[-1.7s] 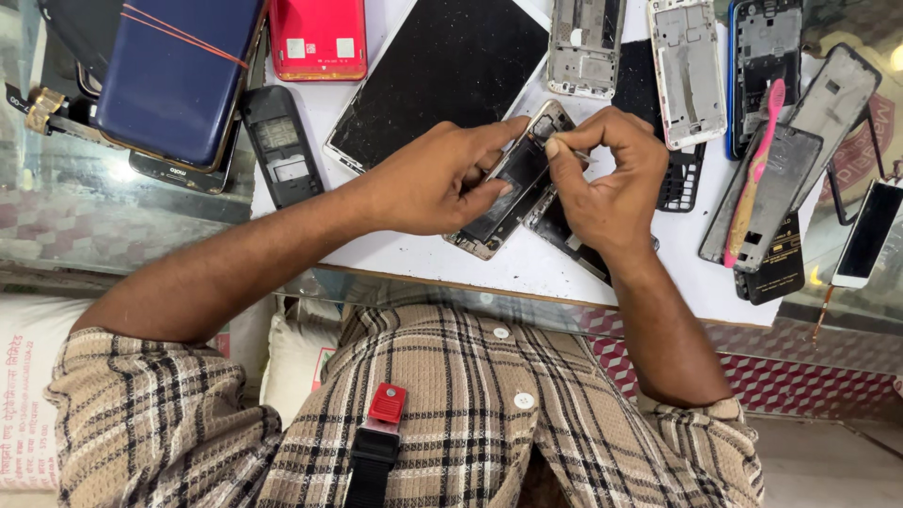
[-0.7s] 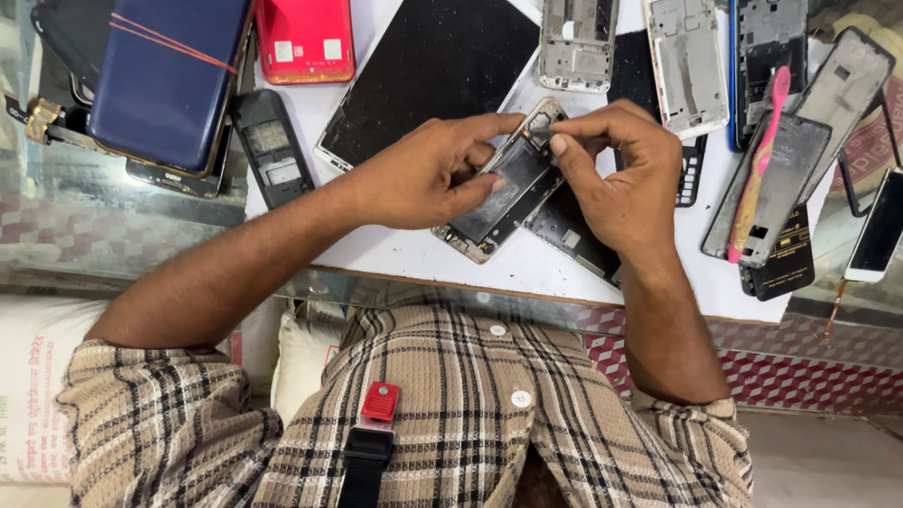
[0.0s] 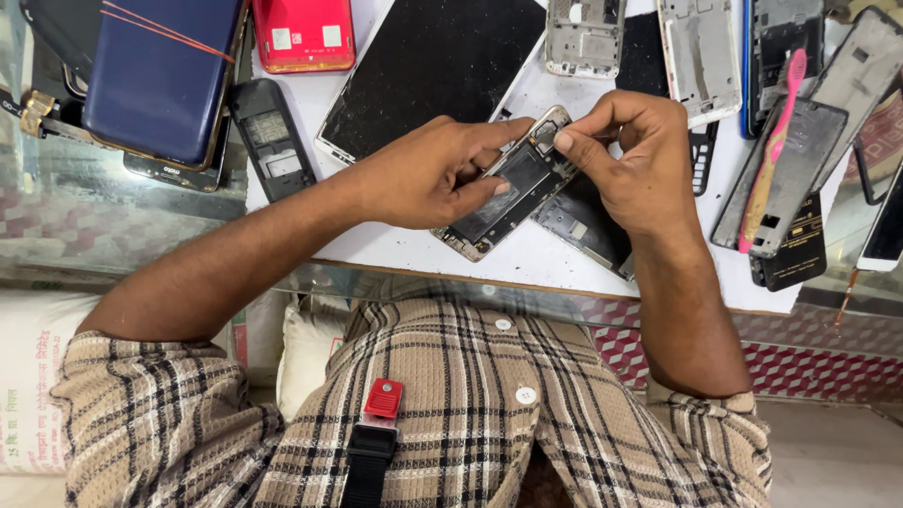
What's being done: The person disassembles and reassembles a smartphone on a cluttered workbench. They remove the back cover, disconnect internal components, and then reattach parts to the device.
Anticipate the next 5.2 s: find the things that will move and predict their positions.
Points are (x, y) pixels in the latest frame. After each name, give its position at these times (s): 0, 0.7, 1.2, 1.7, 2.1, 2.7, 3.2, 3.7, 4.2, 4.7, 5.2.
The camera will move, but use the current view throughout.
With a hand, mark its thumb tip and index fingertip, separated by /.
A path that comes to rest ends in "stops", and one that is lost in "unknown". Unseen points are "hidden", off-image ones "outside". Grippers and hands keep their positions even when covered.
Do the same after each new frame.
gold smartphone with exposed back: (511, 183) (508, 182) (507, 186) (514, 185) (513, 186) (508, 192) (494, 180) (530, 189) (509, 135) (468, 77) (430, 58)
left hand: (500, 188)/(547, 109) (505, 180)/(543, 115) (503, 186)/(547, 122) (505, 189)/(553, 115) (508, 193)/(558, 116) (503, 192)/(548, 127) (497, 171)/(517, 143) (513, 218)/(556, 128) (504, 204)/(512, 27) (498, 130)/outside (484, 112)/outside
right hand: (555, 135)/(570, 141) (555, 156)/(571, 144) (551, 145)/(563, 143) (542, 153)/(555, 155) (545, 153)/(559, 155) (546, 157)/(559, 157) (595, 129)/(604, 123) (618, 141)/(628, 127) (624, 118)/(621, 107) (624, 112)/(622, 97) (563, 112)/(575, 99)

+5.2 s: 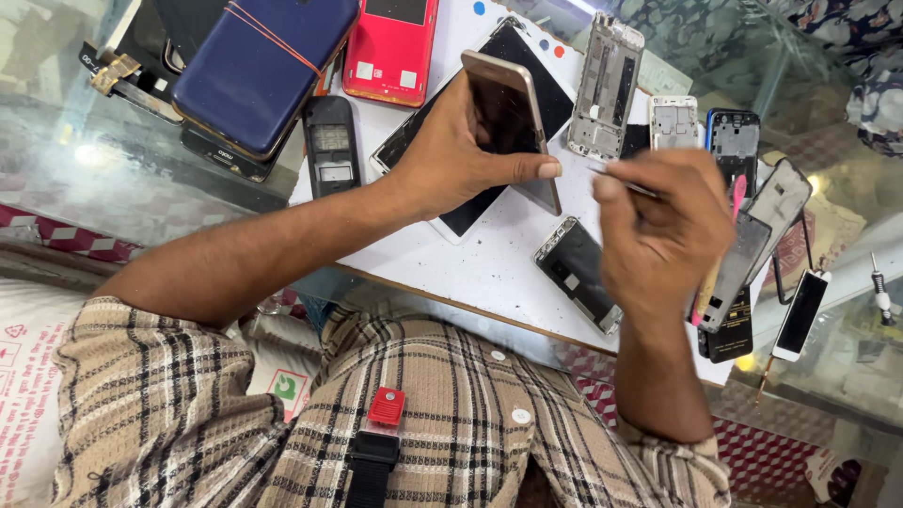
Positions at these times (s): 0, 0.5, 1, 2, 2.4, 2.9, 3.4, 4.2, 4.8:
gold smartphone with exposed back: (512, 127) (505, 119) (504, 115) (506, 119) (504, 122) (504, 110) (519, 115) (510, 122) (512, 120)
small metal tweezers: (621, 179) (581, 165) (572, 178) hidden hidden hidden hidden hidden hidden
left hand: (551, 170)/(524, 83) (545, 160)/(516, 83) (541, 152)/(516, 91) (539, 151)/(532, 110) (540, 164)/(523, 126) (534, 151)/(513, 115) (536, 157)/(508, 119) (521, 155)/(501, 118) (524, 157)/(505, 115)
right hand: (610, 179)/(620, 172) (554, 149)/(566, 143) (547, 151)/(561, 143) (556, 141)/(564, 135) (553, 142)/(560, 136) (555, 135)/(567, 131) (561, 138)/(570, 141) (553, 134)/(562, 141) (556, 136)/(566, 132)

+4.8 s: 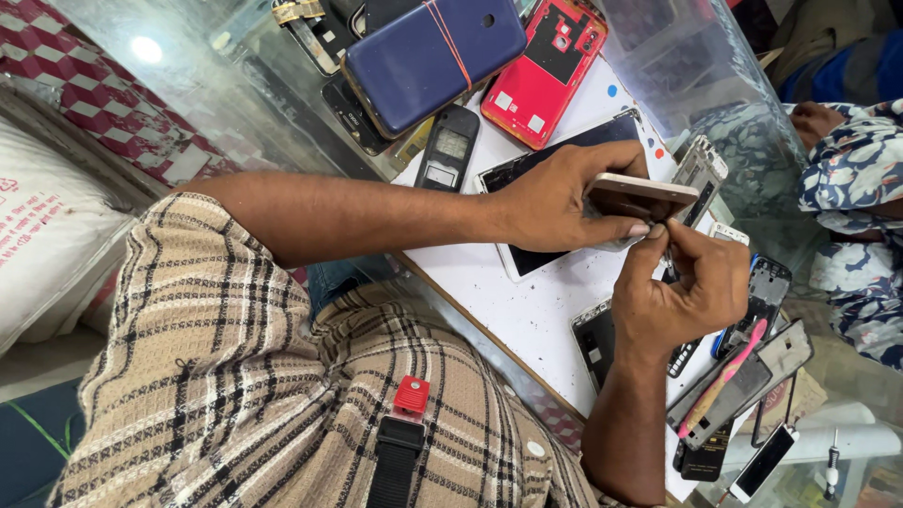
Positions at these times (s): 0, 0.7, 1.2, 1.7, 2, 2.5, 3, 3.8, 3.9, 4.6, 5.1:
gold smartphone with exposed back: (639, 202) (638, 201) (606, 189) (551, 211) (550, 226) (557, 240) (627, 214) (629, 224) (637, 231) (625, 275) (631, 254)
small metal tweezers: hidden hidden hidden (554, 170) (562, 184) (587, 194) hidden hidden hidden (667, 240) (728, 270)
left hand: (637, 234)/(634, 196) (637, 237)/(632, 203) (650, 147)/(643, 130) (622, 153)/(615, 230) (617, 169)/(600, 256) (605, 213)/(607, 277) (632, 174)/(642, 183) (632, 200)/(642, 199) (633, 208)/(644, 206) (619, 260)/(631, 259) (627, 236)/(640, 234)
right hand: (661, 228)/(672, 227) (663, 231)/(674, 232) (610, 229)/(654, 222) (631, 231)/(654, 225) (615, 225)/(640, 218) (643, 227)/(657, 211) (686, 230)/(704, 221) (702, 245)/(705, 227) (715, 249)/(704, 227) (677, 239)/(677, 215) (724, 269)/(755, 259)

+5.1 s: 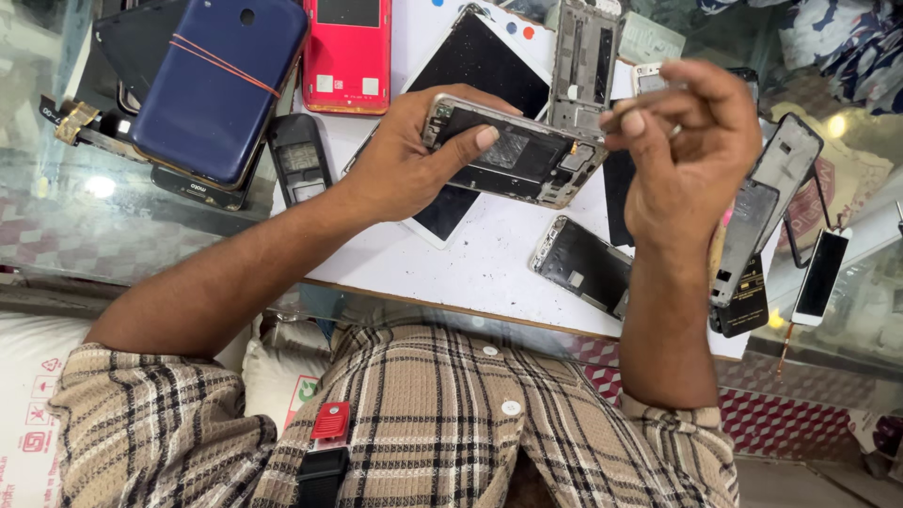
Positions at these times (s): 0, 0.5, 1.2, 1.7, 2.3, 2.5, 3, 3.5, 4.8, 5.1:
gold smartphone with exposed back: (514, 152) (509, 157) (507, 156) (503, 156) (522, 151) (520, 160) (491, 186) (466, 181) (482, 136) (488, 141)
small metal tweezers: (638, 107) (615, 147) hidden hidden hidden hidden hidden hidden (521, 191) (518, 195)
left hand: (495, 136)/(515, 122) (495, 137)/(511, 122) (499, 144)/(514, 125) (496, 146)/(511, 130) (500, 127)/(524, 119) (463, 72)/(530, 127) (465, 153)/(538, 161) (446, 69)/(535, 158) (434, 69)/(498, 65) (449, 91)/(489, 68)
right hand: (632, 110)/(665, 77) (589, 144)/(609, 137) (569, 148)/(584, 156) (553, 149)/(564, 162) (589, 135)/(599, 132) (587, 137)/(592, 137) (559, 155)/(572, 157) (566, 156)/(577, 152) (495, 188)/(499, 174) (498, 179)/(500, 166)

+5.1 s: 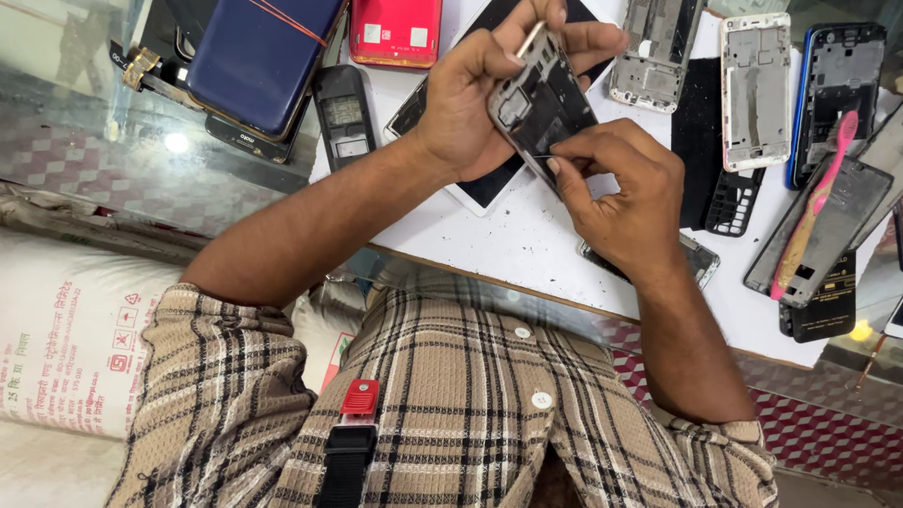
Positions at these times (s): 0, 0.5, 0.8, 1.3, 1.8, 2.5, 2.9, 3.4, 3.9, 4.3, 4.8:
gold smartphone with exposed back: (547, 113) (560, 135) (563, 132) (561, 131) (562, 131) (580, 121) (571, 129) (571, 135) (576, 133) (579, 139) (579, 140)
small metal tweezers: (575, 174) (570, 180) (574, 181) (575, 183) hidden hidden hidden (576, 177) (581, 180) (596, 182) (595, 195)
left hand: (510, 58)/(556, 31) (555, 60)/(589, 45) (554, 54)/(588, 66) (553, 51)/(581, 69) (548, 52)/(585, 52) (550, 63)/(567, 65) (550, 55)/(587, 74) (555, 62)/(590, 82) stops
right hand: (555, 156)/(558, 141) (555, 180)/(559, 170) (552, 176)/(557, 169) (549, 174)/(558, 174) (546, 178)/(558, 176) (554, 169)/(565, 172) (544, 179)/(552, 180) (558, 179)/(556, 175) (549, 174)/(554, 164) (575, 173)/(573, 160) (563, 185)/(567, 174)

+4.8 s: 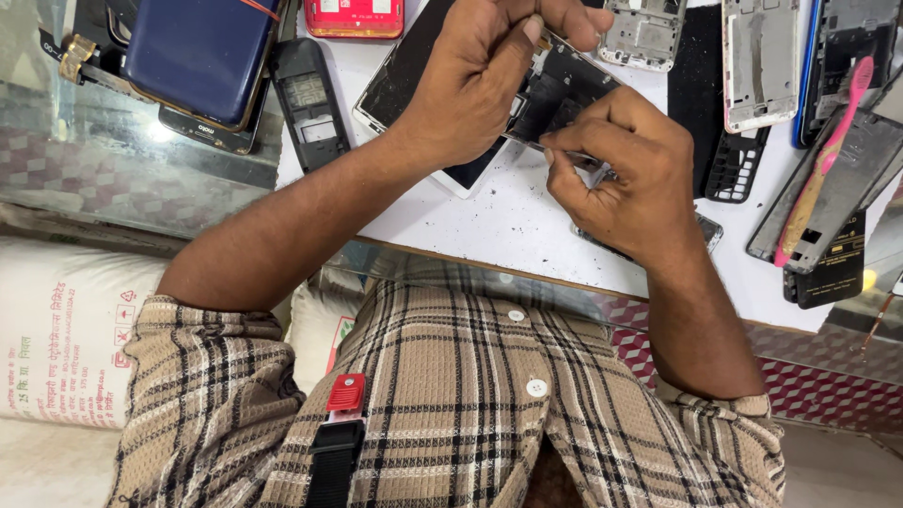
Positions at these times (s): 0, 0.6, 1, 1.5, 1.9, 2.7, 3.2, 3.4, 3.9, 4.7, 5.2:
gold smartphone with exposed back: (564, 99) (564, 97) (559, 95) (567, 93) (569, 93) (578, 96) (566, 75) (571, 35) (586, 102) (564, 103) (558, 102)
small metal tweezers: (586, 161) hidden hidden hidden hidden hidden (575, 128) (612, 90) (663, 77) (665, 98) (655, 97)
left hand: (532, 13)/(572, 24) (528, 10)/outside (519, 10)/(558, 11) (531, 12)/(569, 12) (536, 16)/(575, 18) (541, 28)/(588, 18) (554, 19)/outside (586, 52)/outside (602, 88)/(597, 36) (596, 62)/(564, 45) (597, 65)/(570, 43)
right hand: (551, 151)/(553, 139) (545, 154)/(549, 145) (546, 148)/(537, 141) (544, 139)/(537, 135) (548, 147)/(545, 142) (539, 141)/(539, 131) (548, 122)/(556, 115) (584, 89)/(591, 94) (641, 87)/(638, 94) (638, 80)/(644, 85) (626, 86)/(639, 91)

